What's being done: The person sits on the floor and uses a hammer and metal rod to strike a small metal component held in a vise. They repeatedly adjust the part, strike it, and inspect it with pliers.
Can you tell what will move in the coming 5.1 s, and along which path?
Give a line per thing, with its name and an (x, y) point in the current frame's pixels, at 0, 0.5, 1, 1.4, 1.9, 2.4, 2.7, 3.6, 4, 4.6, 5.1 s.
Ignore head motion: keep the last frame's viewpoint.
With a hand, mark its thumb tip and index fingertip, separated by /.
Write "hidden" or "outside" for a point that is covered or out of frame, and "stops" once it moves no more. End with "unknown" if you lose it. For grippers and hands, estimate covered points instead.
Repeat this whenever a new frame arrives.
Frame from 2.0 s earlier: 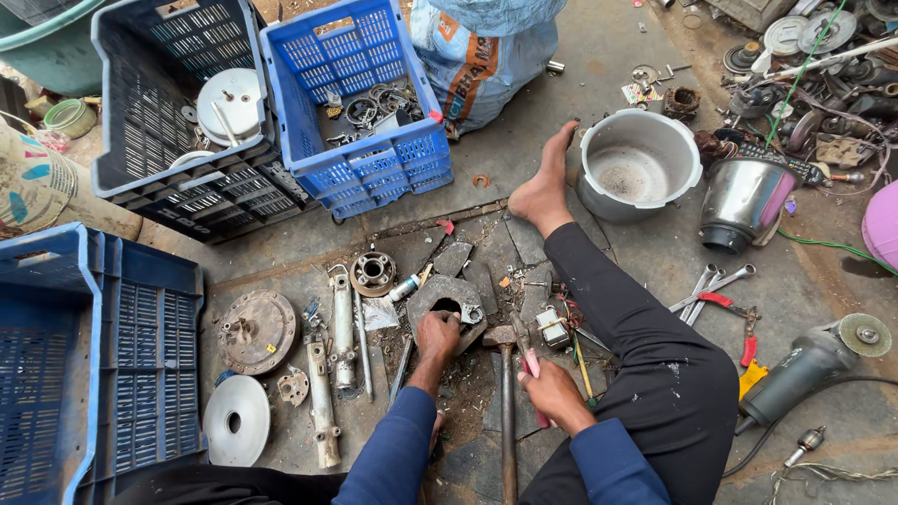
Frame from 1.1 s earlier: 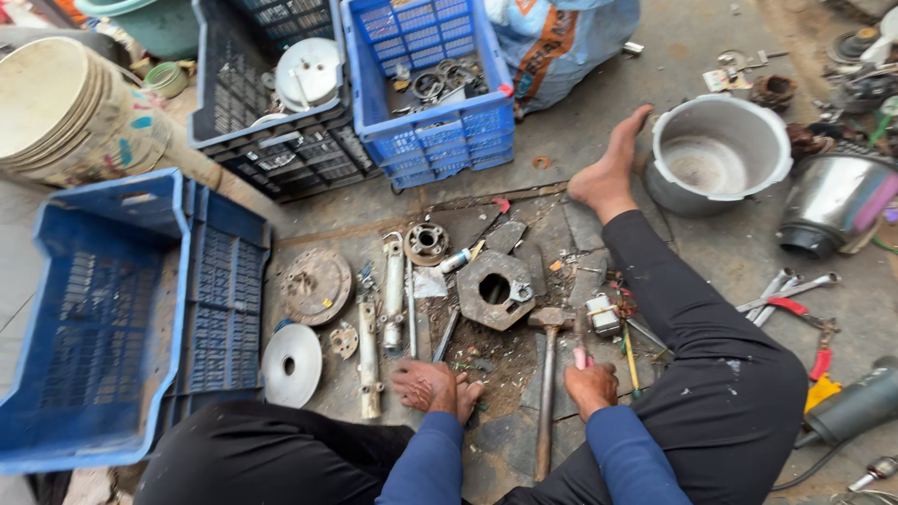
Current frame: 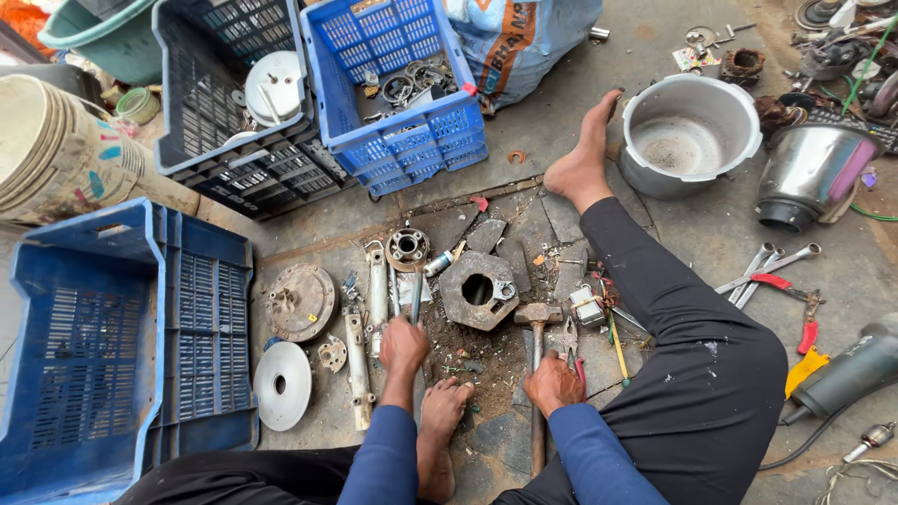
wooden-handled hammer: (537, 373) (537, 373) (537, 373) (537, 373) (537, 366) (568, 265) (503, 262) (550, 246) (544, 283) (566, 309) (586, 328)
metal punch rod: (415, 303) (474, 251) (476, 256) (477, 257) (478, 257) (477, 253) (490, 255) (503, 268) (505, 263) (498, 262) (481, 259)
left hand: (419, 324)/(411, 324) (487, 264)/(480, 248) (488, 267)/(482, 253) (489, 268)/(485, 257) (497, 267)/(488, 256) (500, 269)/(489, 257) (504, 273)/(498, 263) (513, 281)/(508, 264) (513, 279)/(514, 253) (505, 274)/(501, 262) (498, 272)/(491, 269)
right hand: (560, 154)/(612, 93) (566, 156)/(620, 94) (561, 160)/(614, 97) (540, 234)/(579, 189) (524, 356)/(531, 361) (542, 296)/(559, 262) (520, 292)/(528, 250) (542, 292)/(554, 227) (555, 317)/(543, 257) (558, 321)/(566, 264) (576, 351)/(588, 294)

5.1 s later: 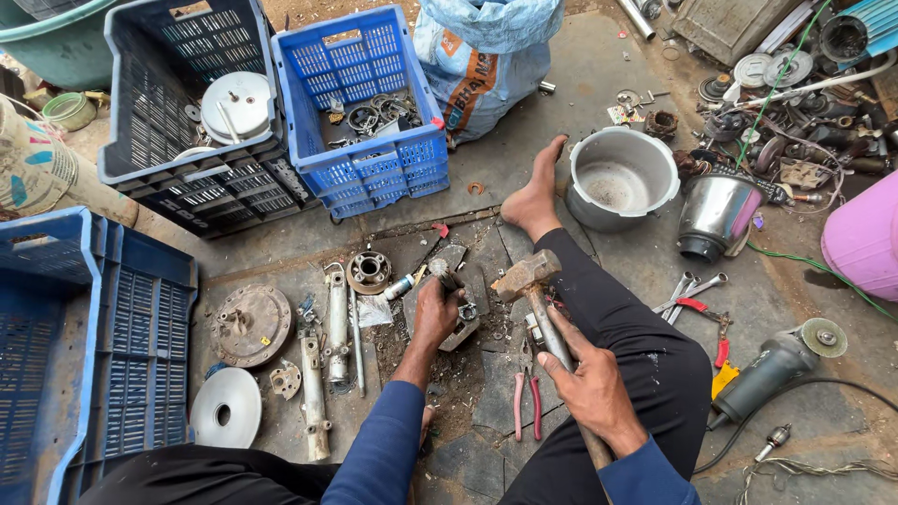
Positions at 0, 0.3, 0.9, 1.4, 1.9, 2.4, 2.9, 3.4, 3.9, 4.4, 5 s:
wooden-handled hammer: (553, 337) (551, 347) (545, 353) (544, 354) (533, 315) (487, 292) (506, 312) (619, 325) (601, 315) (596, 318) (522, 372)
metal punch rod: (448, 278) (443, 279) (443, 280) (442, 279) (459, 288) (454, 286) (443, 307) (502, 345) stops
small metal component: (467, 311) (467, 311) (467, 311) (467, 311) (467, 311) (467, 311) (467, 311) (467, 311) (467, 311) (484, 255) (451, 283)
left hand: (461, 291)/(454, 289) (462, 290)/(451, 287) (463, 289)/(447, 287) (461, 288)/(447, 286) (471, 297)/(457, 288) (464, 295)/(457, 280) (455, 305)/(446, 300) (458, 303)/(455, 296) (493, 290)/(495, 276) (478, 272)/(481, 257) (446, 294)/(444, 281)
right hand: (544, 358)/(553, 307) (542, 367)/(551, 318) (537, 372)/(546, 324) (536, 375)/(544, 329) (526, 341)/(535, 279) (502, 321)/(487, 266) (510, 329)/(496, 281) (602, 333)/(615, 290) (588, 339)/(598, 300) (580, 335)/(591, 298) (506, 360)/(511, 343)

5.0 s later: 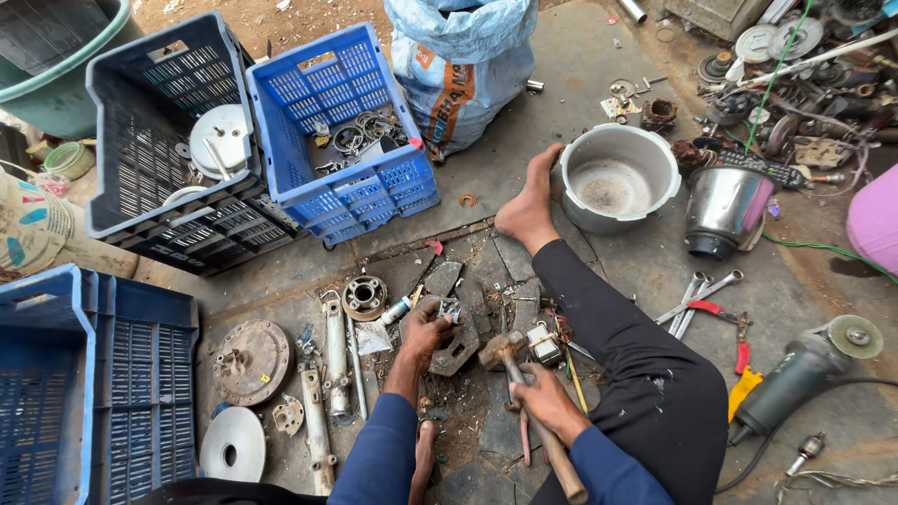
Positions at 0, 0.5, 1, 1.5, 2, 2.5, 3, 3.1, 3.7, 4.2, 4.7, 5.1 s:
wooden-handled hammer: (529, 403) (540, 382) (518, 404) stops
pink-handled pliers: (526, 417) (526, 417) (526, 417) (526, 417) (526, 417) (526, 417) (526, 417) (542, 408) (538, 399) (519, 379) (526, 372) (526, 381)
small metal component: (449, 310) (470, 327) (501, 342) (512, 343) (512, 341) (515, 342) (468, 319) (468, 315) (475, 308) (494, 313) (499, 317) (503, 322)
left hand: (448, 317)/(446, 303) (468, 338)/(463, 321) (496, 351)/(498, 330) (506, 345)/(512, 331) (506, 342)/(511, 328) (506, 344)/(508, 329) (470, 322)/(471, 304) (471, 318)/(468, 302) (476, 312)/(475, 297) (496, 322)/(494, 305) (501, 328)/(500, 314) (503, 322)/(502, 316)
right hand: (513, 387)/(519, 366) (534, 358)/(554, 352) (517, 342)/(513, 332) (523, 344)/(517, 340) (523, 339)/(520, 338) (527, 337)/(527, 336) (517, 227)/(553, 185) (512, 198)/(557, 142) stops

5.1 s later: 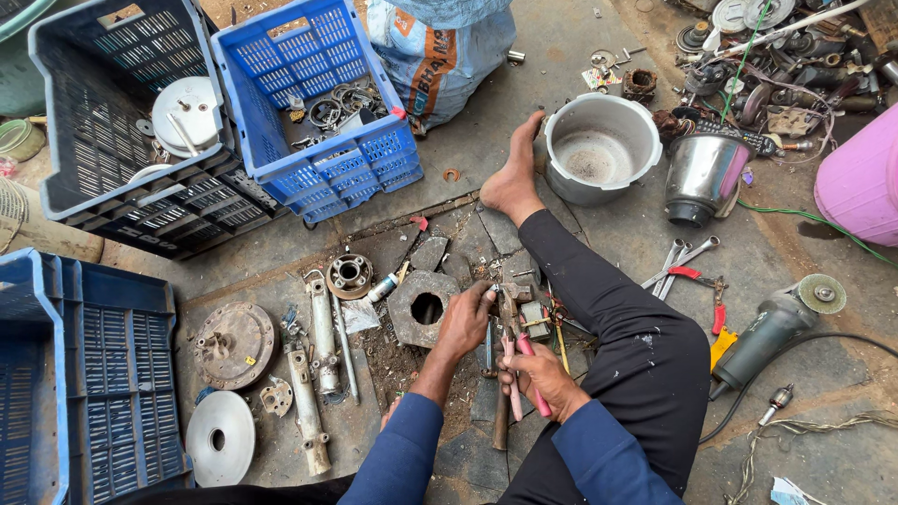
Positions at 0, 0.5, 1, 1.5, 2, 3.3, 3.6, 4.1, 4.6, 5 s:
pink-handled pliers: (515, 351) (514, 349) (509, 346) (512, 354) (513, 358) (503, 375) (502, 375) (500, 378) (499, 378) (507, 374)
small metal component: (492, 292) (494, 292) (489, 301) (483, 292) (488, 294) (484, 298) stops
left hand: (493, 292)/(491, 286) (494, 291)/(491, 294) (488, 294)/(484, 302) (477, 290)/(476, 284) (479, 298)/(494, 291) (461, 262)/(492, 286) (459, 256)/(492, 287) (462, 264)/(489, 290) stops

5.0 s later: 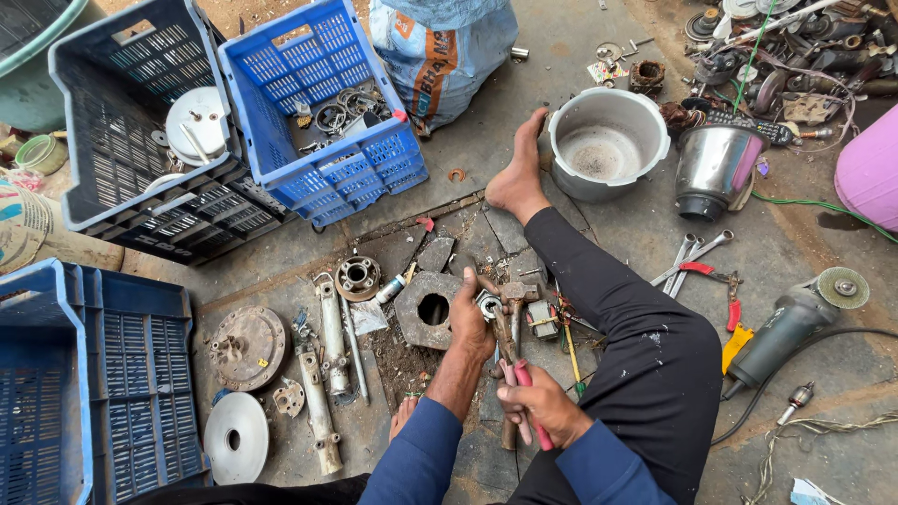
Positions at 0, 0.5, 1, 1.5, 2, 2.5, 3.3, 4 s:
pink-handled pliers: (514, 375) (508, 361) (512, 372) (550, 390) (568, 375) stops
small metal component: (488, 304) (484, 298) (466, 298) (471, 316) (464, 314) (462, 328) stops
left hand: (462, 270)/(488, 290) (478, 283)/(486, 288) (455, 298)/(461, 303) (460, 312)/(455, 315) (452, 314)/(447, 316) (442, 328)/(437, 325) (458, 320)/(450, 322) (501, 368)/(476, 369)

